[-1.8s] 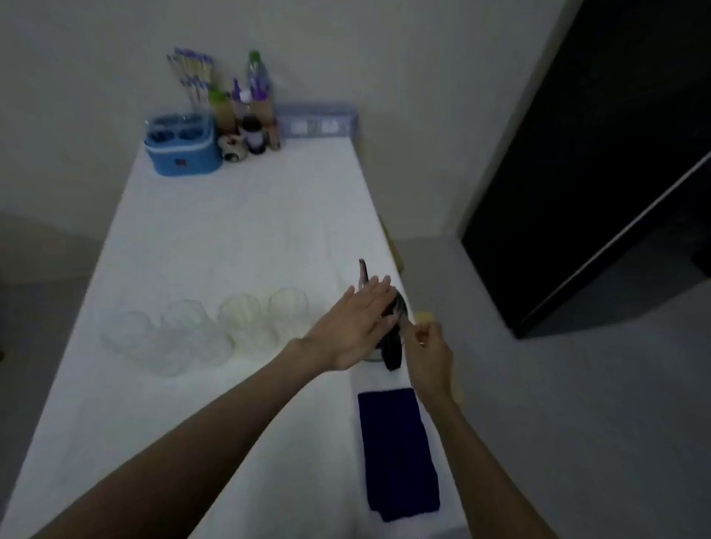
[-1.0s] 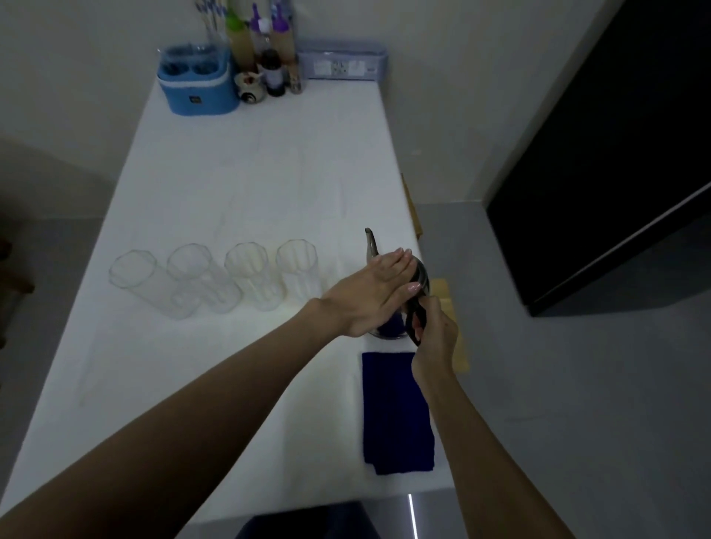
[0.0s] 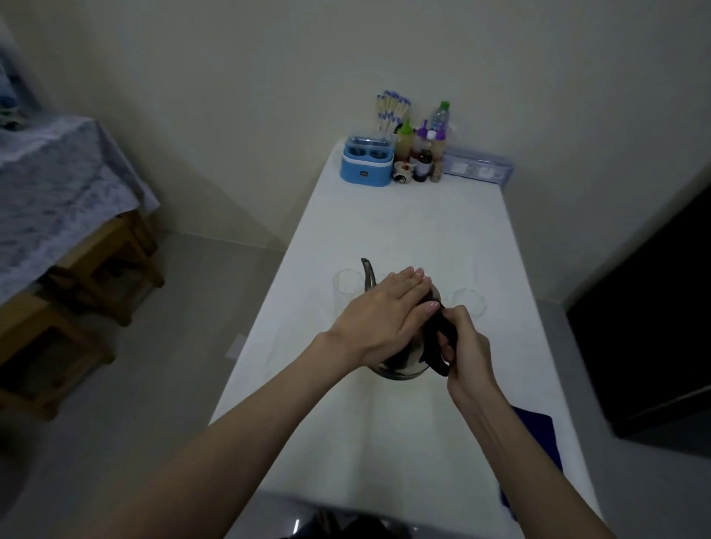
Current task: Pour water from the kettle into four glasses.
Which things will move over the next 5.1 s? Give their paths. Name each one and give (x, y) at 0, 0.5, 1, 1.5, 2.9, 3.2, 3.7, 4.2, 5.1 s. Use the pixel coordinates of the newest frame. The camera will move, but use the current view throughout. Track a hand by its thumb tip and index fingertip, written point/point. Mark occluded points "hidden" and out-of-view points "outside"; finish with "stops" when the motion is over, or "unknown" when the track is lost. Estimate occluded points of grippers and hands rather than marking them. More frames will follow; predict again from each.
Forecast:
stainless steel gooseneck kettle: (409, 331) (409, 328) (425, 333) (425, 330) (431, 327) (433, 326) (435, 326) (432, 326) (421, 320)
left hand: (430, 304)/(428, 279) (408, 292)/(412, 271) (422, 296)/(423, 273) (419, 293)/(421, 270) (427, 291)/(427, 267) (427, 289)/(427, 266) (431, 290)/(429, 265) (430, 290)/(428, 265) (439, 293)/(438, 267)
right hand: (441, 313)/(447, 333) (427, 293)/(428, 311) (441, 292)/(442, 314) (442, 289)/(445, 311) (447, 286)/(447, 304) (447, 285)/(448, 304) (450, 284)/(450, 305) (448, 285)/(451, 306) (451, 298)/(456, 316)

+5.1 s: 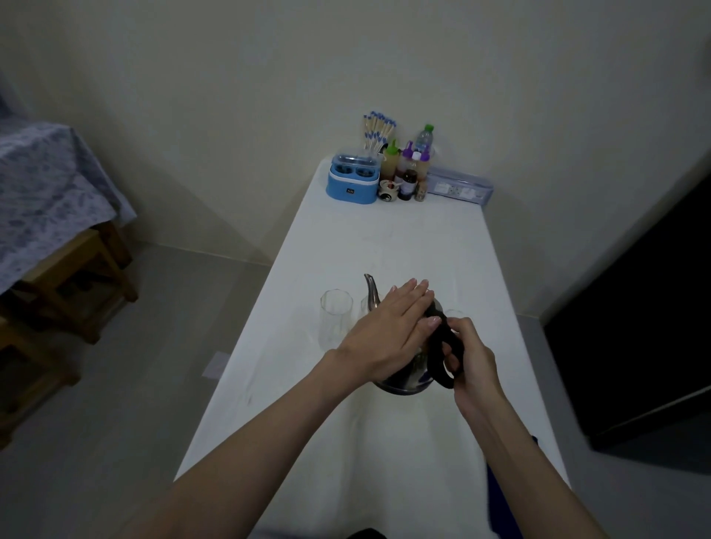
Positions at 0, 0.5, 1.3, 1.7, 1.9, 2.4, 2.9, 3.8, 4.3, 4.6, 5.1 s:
stainless steel gooseneck kettle: (413, 345) (461, 353) (487, 346) (480, 346) (478, 345) (477, 347) (475, 344) (471, 345) (470, 348) (462, 353) (493, 355)
left hand: (432, 319)/(430, 290) (460, 321)/(452, 292) (476, 311)/(463, 285) (465, 314)/(452, 288) (463, 313)/(450, 288) (461, 313)/(449, 287) (461, 310)/(448, 285) (458, 310)/(447, 286) (458, 311)/(448, 287) (467, 317)/(455, 290) (503, 321)/(492, 289)
right hand: (442, 322)/(448, 341) (472, 310)/(471, 332) (490, 295)/(487, 323) (477, 294)/(481, 323) (475, 294)/(477, 322) (473, 294)/(477, 323) (470, 291)/(476, 322) (469, 292)/(472, 323) (471, 295)/(471, 324) (475, 311)/(477, 329) (512, 315)/(512, 330)

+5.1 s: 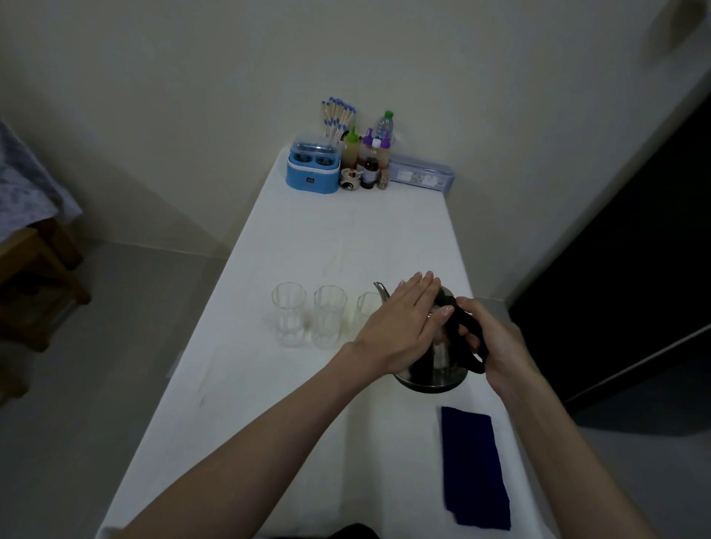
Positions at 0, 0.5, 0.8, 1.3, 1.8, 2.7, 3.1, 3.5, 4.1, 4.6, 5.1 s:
stainless steel gooseneck kettle: (435, 341) (468, 347) (483, 343) (483, 341) (481, 339) (476, 335) (475, 335) (473, 335) (466, 341) (488, 341) (513, 340)
left hand: (443, 308)/(435, 276) (454, 312)/(442, 288) (466, 307)/(453, 282) (464, 304)/(449, 280) (461, 302)/(445, 279) (455, 299)/(440, 277) (454, 298)/(439, 276) (454, 297)/(440, 277) (460, 306)/(447, 278) (492, 307)/(479, 278) (496, 308)/(478, 285)
right hand: (453, 301)/(454, 316) (465, 294)/(463, 318) (475, 288)/(478, 318) (472, 284)/(477, 315) (468, 282)/(472, 310) (462, 280)/(466, 308) (461, 280)/(466, 308) (461, 279)/(466, 309) (474, 293)/(469, 312) (500, 299)/(502, 321) (500, 291)/(505, 312)

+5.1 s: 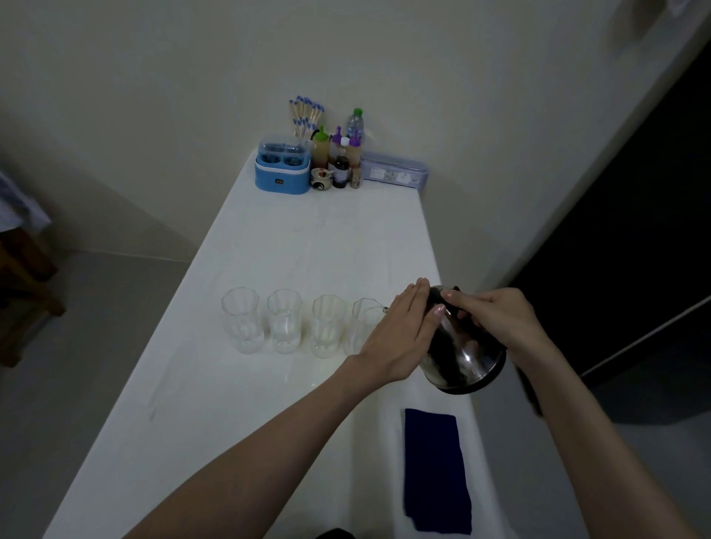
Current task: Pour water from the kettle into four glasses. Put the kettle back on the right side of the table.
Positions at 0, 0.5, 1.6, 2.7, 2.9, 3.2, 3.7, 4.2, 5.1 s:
stainless steel gooseneck kettle: (457, 340) (465, 332) (466, 327) (467, 323) (465, 324) (464, 323) (462, 326) (456, 330) (452, 361)
left hand: (437, 308)/(425, 284) (440, 298)/(429, 274) (437, 291)/(424, 267) (429, 299)/(418, 263) (431, 297)/(417, 265) (431, 296)/(417, 264) (427, 298)/(413, 267) (421, 302)/(408, 272) (469, 348)/(468, 313)
right hand: (442, 289)/(450, 311) (446, 276)/(459, 300) (438, 271)/(463, 297) (434, 270)/(463, 293) (431, 271)/(460, 295) (431, 270)/(458, 293) (428, 273)/(458, 299) (422, 278)/(449, 301) (492, 346)/(484, 358)

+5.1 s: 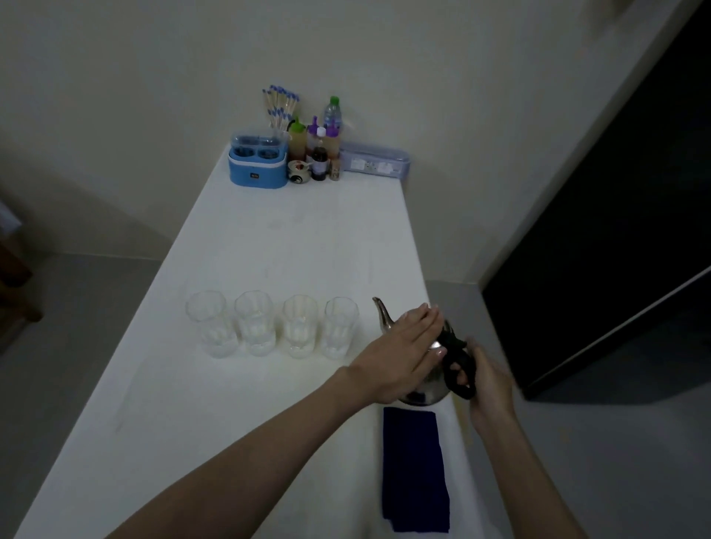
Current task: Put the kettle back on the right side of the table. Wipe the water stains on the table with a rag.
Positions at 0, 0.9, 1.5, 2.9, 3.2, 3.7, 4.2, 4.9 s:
stainless steel gooseneck kettle: (428, 358) (418, 350) (410, 346) stops
dark blue rag: (414, 470) (414, 470) (365, 421) (226, 431) (313, 418) (192, 438) (158, 415) (334, 451)
left hand: (438, 349)/(438, 311) (432, 357)/(427, 323) (253, 463)/(245, 426) (129, 449)/(105, 424) (127, 449)/(105, 425) (95, 473)/(74, 448) stops
right hand: (465, 343)/(456, 356) (456, 379)/(446, 381) (358, 429)/(362, 394) (231, 452)/(203, 431) (299, 417)/(306, 391) (208, 452)/(171, 446) (177, 426)/(139, 423) (331, 461)/(321, 425)

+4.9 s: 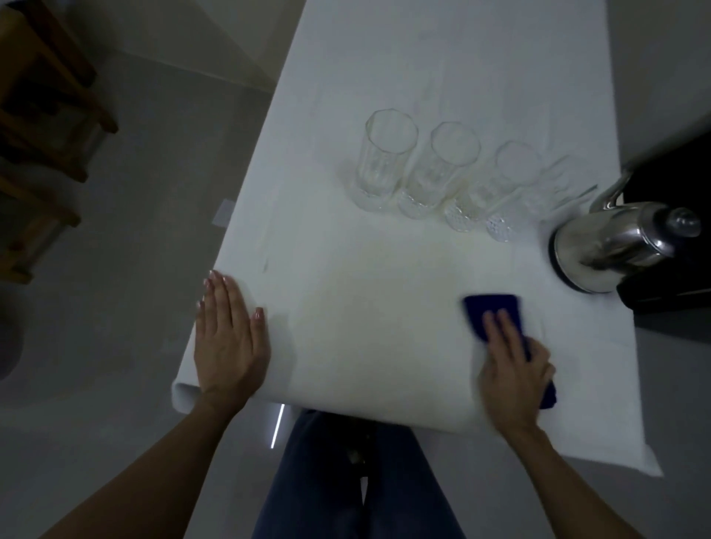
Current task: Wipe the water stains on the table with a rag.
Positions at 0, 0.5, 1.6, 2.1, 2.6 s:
dark blue rag: (508, 345) (403, 364) (445, 290) (599, 362) (595, 363)
left hand: (254, 309)/(223, 280) (255, 309)/(224, 279) (285, 312)/(251, 282) (550, 342)/(537, 298) (583, 372)/(569, 338)
right hand: (497, 352)/(489, 313) (405, 378)/(374, 362) (426, 301)/(423, 269) (588, 347)/(586, 331) (601, 367)/(605, 342)

